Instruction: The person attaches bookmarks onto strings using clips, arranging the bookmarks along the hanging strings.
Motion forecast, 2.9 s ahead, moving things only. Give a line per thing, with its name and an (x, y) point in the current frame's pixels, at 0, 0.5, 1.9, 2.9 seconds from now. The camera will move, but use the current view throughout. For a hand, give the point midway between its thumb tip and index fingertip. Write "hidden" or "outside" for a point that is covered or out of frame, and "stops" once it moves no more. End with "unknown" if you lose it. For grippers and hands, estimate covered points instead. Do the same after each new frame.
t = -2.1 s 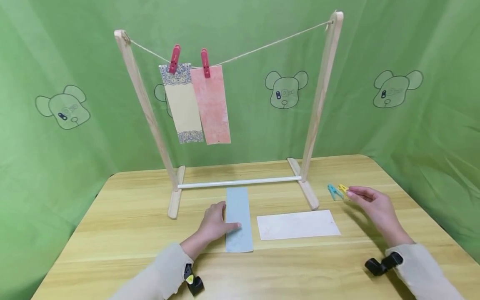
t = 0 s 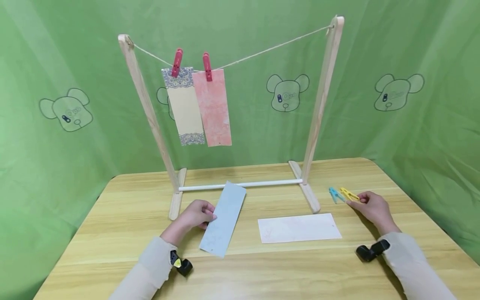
light blue bookmark: (223, 219) (231, 201) (241, 140) (245, 123)
yellow clip: (349, 194) (351, 181) (283, 101) (252, 45)
left hand: (228, 214) (233, 200) (242, 148) (246, 132)
right hand: (363, 199) (364, 182) (295, 93) (263, 38)

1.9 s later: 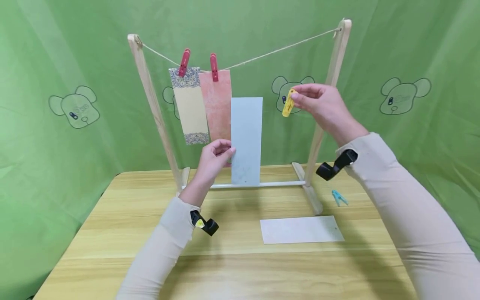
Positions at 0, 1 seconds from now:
light blue bookmark: (246, 141) (250, 124)
yellow clip: (289, 103) (259, 46)
left hand: (246, 148) (251, 132)
right hand: (301, 95) (270, 39)

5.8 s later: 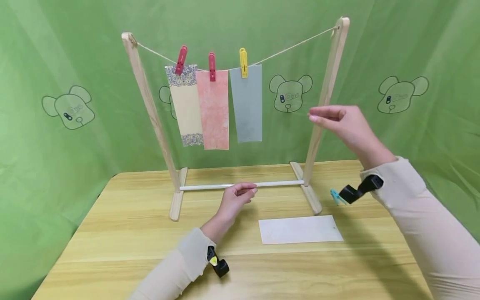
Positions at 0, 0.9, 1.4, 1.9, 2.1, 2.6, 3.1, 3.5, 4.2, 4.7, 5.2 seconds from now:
white bookmark: (300, 229) (300, 229) (300, 229) (300, 229) (301, 229) (300, 229) (295, 230) (287, 234) (278, 197) (269, 174) (268, 163)
turquoise clip: (337, 197) (337, 197) (337, 197) (338, 196) (338, 197) (338, 196) (340, 195) (343, 187) (336, 166) (323, 152) (306, 124)
left hand: (268, 188) (284, 207) (296, 212) (297, 217) (297, 219) (292, 226) (287, 228) (280, 223) (269, 200) (264, 185) (265, 177)
right hand: (321, 116) (348, 174) (351, 186) (347, 195) (346, 196) (349, 201) (351, 197) (357, 189) (355, 162) (336, 147) (319, 118)

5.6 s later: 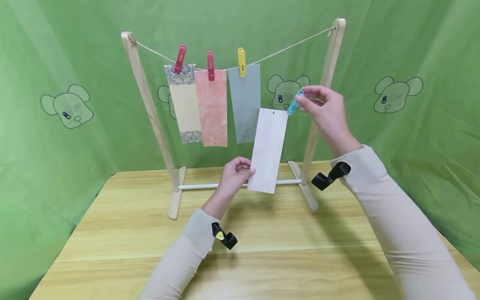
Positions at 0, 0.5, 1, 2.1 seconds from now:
white bookmark: (268, 151) (270, 139) (274, 131) (273, 125)
turquoise clip: (295, 103) (295, 78) (290, 54) (291, 33)
left hand: (265, 167) (267, 157) (269, 150) (269, 144)
right hand: (309, 95) (308, 69) (303, 45) (308, 24)

